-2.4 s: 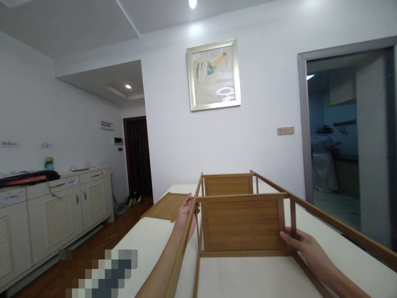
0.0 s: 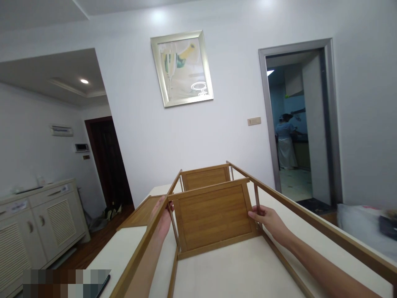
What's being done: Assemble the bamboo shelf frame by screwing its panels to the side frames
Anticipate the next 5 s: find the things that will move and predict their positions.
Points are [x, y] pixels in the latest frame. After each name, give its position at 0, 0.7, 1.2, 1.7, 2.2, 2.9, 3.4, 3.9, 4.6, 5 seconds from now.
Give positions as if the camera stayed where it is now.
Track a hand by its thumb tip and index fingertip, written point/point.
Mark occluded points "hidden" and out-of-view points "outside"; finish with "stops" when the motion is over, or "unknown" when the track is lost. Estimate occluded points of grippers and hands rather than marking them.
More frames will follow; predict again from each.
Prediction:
left hand: [166, 196]/[166, 198] [166, 198]/[166, 197] [171, 206]/[170, 202] [187, 223]/[183, 215] [173, 210]/[173, 206] [166, 196]/[168, 197] [165, 197]/[163, 195] [166, 198]/[160, 196] [166, 196]/[167, 200] [167, 198]/[167, 199]
right hand: [248, 210]/[252, 211] [249, 213]/[252, 214] [249, 216]/[251, 216] [248, 215]/[251, 214] [249, 216]/[252, 217] [249, 214]/[250, 216] [249, 216]/[253, 218] [249, 217]/[252, 218] [250, 221]/[253, 217] [251, 224]/[253, 220]

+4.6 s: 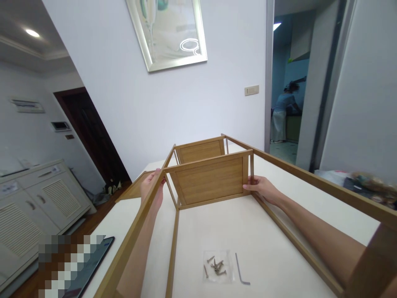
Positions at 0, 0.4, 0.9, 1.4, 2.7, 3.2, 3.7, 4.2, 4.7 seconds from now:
bamboo shelf panel: [211, 180] [208, 181] [207, 183] [208, 182] [205, 178] [204, 177] [203, 179] stops
left hand: [160, 168]/[162, 172] [161, 170]/[162, 171] [160, 172]/[156, 171] [188, 203]/[186, 195] [187, 202]/[184, 198] stops
right hand: [243, 186]/[246, 183] [243, 189]/[246, 185] [244, 190]/[249, 186] [243, 188]/[247, 184] [216, 253]/[216, 248] [212, 267]/[206, 262] [214, 263]/[209, 265] [215, 264]/[213, 265] [211, 244]/[208, 244]

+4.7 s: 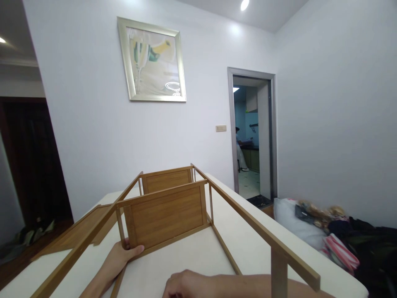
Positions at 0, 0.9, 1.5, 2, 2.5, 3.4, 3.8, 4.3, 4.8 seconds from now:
left hand: [145, 244]/[145, 241] [145, 245]/[144, 240] [142, 239]/[141, 230] [143, 242]/[143, 231] [143, 241]/[143, 232] [145, 240]/[143, 231] stops
right hand: outside [216, 178]/[217, 178] [212, 178]/[214, 180] [212, 178]/[215, 179] [213, 178]/[216, 180] [211, 181]/[212, 181] [213, 179]/[214, 180] stops

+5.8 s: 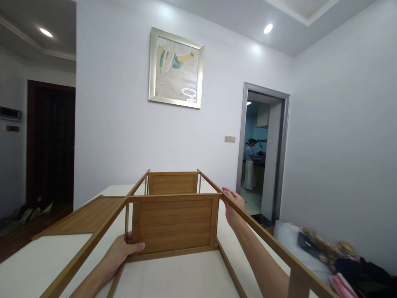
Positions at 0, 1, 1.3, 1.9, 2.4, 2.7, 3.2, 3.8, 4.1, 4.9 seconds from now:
right hand: [224, 189]/[223, 189] [219, 199]/[222, 189] [218, 197]/[221, 189] [217, 195]/[221, 189] [217, 195]/[221, 188] [216, 194]/[220, 188] [217, 195]/[221, 188] [217, 195]/[220, 188] [217, 195]/[219, 187] [224, 191]/[222, 189]

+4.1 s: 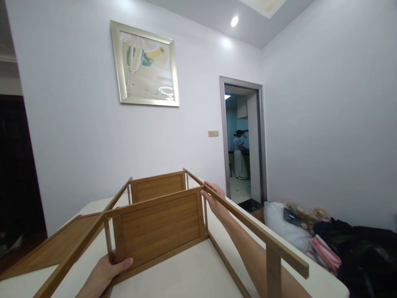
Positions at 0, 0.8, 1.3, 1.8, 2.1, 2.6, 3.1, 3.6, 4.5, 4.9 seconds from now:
right hand: [202, 190]/[204, 182] [207, 185]/[206, 183] [207, 183]/[207, 188] stops

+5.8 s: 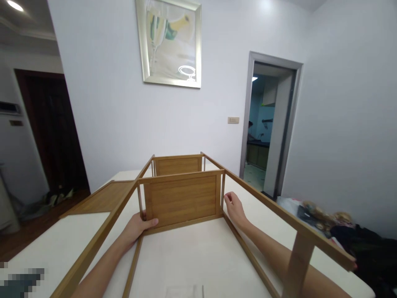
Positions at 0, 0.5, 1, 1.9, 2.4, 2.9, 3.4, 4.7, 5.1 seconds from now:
small metal screw: hidden hidden hidden hidden hidden hidden hidden outside [182, 296]
left hand: [159, 220]/[159, 214] [157, 231]/[157, 214] [157, 226]/[157, 216] stops
right hand: [225, 195]/[226, 199] [220, 217]/[221, 212] [219, 213]/[219, 214] [226, 168]/[227, 173] [226, 164]/[229, 173] [212, 200]/[221, 213] outside/[186, 290] outside outside/[182, 296]

